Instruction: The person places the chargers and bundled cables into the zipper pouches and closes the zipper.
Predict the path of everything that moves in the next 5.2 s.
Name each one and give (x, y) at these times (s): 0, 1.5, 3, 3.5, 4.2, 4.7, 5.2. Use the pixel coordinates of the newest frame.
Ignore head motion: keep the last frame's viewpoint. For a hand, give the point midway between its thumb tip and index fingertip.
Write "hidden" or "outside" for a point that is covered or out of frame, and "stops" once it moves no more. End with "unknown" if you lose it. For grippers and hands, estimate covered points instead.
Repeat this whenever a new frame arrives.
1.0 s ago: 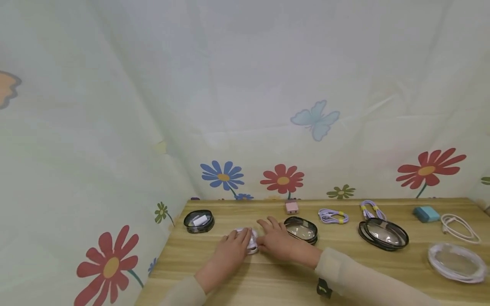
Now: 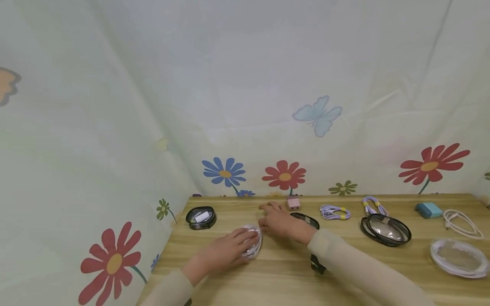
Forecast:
small white zipper pouch with clear lid: (248, 241) (251, 240) (255, 241) (255, 242) (257, 239) (256, 234) (256, 234)
left hand: (250, 246) (251, 244) (254, 241) (249, 243) (254, 240) (254, 232) (255, 233)
right hand: (257, 228) (260, 234) (265, 246) (264, 230) (267, 235) (261, 236) (262, 238)

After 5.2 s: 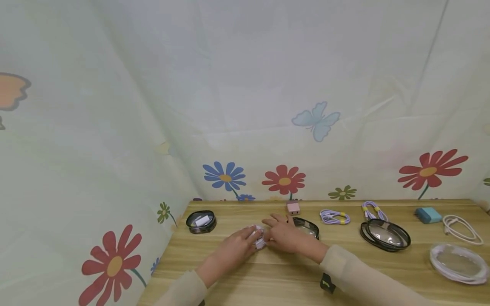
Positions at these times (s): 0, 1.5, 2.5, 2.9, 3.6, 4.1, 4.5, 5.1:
small white zipper pouch with clear lid: (256, 237) (251, 235) (246, 225) (245, 220) stops
left hand: (254, 237) (249, 236) (242, 227) (243, 222) (298, 217) (310, 226) (305, 235) (304, 233)
right hand: (262, 241) (291, 225) (323, 223) (328, 222) stops

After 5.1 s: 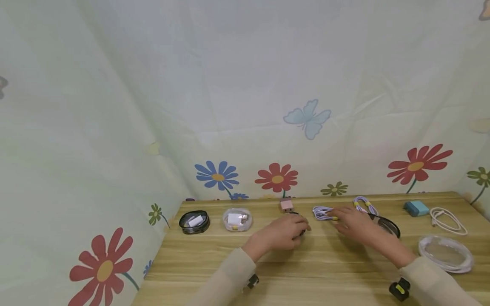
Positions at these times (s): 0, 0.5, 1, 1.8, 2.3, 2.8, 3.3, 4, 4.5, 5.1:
left hand: (298, 230) (290, 220) (291, 230) (294, 223) (299, 229) stops
right hand: (323, 218) (323, 218) (322, 219) (320, 219) (319, 219) (317, 214) (318, 213) (318, 213) (319, 215) (313, 218)

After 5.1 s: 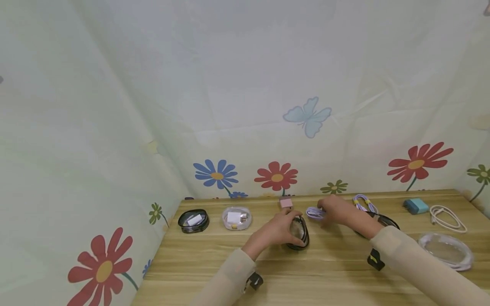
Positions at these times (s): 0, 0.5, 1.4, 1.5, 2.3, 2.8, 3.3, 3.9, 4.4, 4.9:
bundled purple cable with yellow tie: (317, 213) (312, 217) (310, 227) (310, 228) (307, 231) (305, 232) (305, 232) (307, 235) stops
right hand: (313, 217) (308, 219) (308, 227) (309, 227) (298, 226) (301, 235) (299, 231) (301, 236) (302, 238) (296, 225)

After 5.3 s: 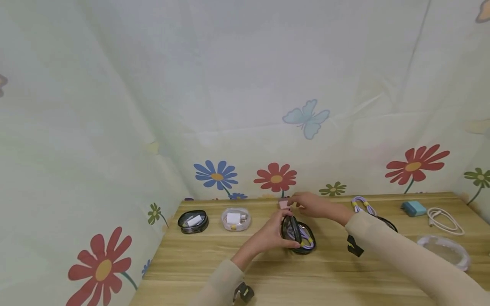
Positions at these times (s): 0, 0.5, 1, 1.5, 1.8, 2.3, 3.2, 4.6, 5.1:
pink charger: (284, 204) (284, 206) (290, 208) (296, 210) (304, 213) (303, 212) (307, 213) (302, 222) (302, 227)
right hand: (286, 206) (274, 205) (282, 209) (291, 212) (294, 210) (296, 211) (299, 212) (295, 220) (291, 221)

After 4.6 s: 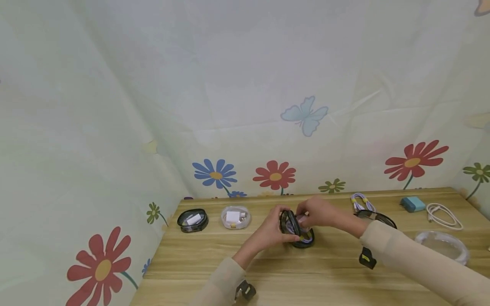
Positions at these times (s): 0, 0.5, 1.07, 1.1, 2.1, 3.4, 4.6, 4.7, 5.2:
left hand: (289, 220) (289, 220) (288, 220) (288, 220) (300, 225) (294, 238) stops
right hand: (294, 218) (291, 219) (288, 220) (288, 221) (307, 218) (308, 227) (304, 224) stops

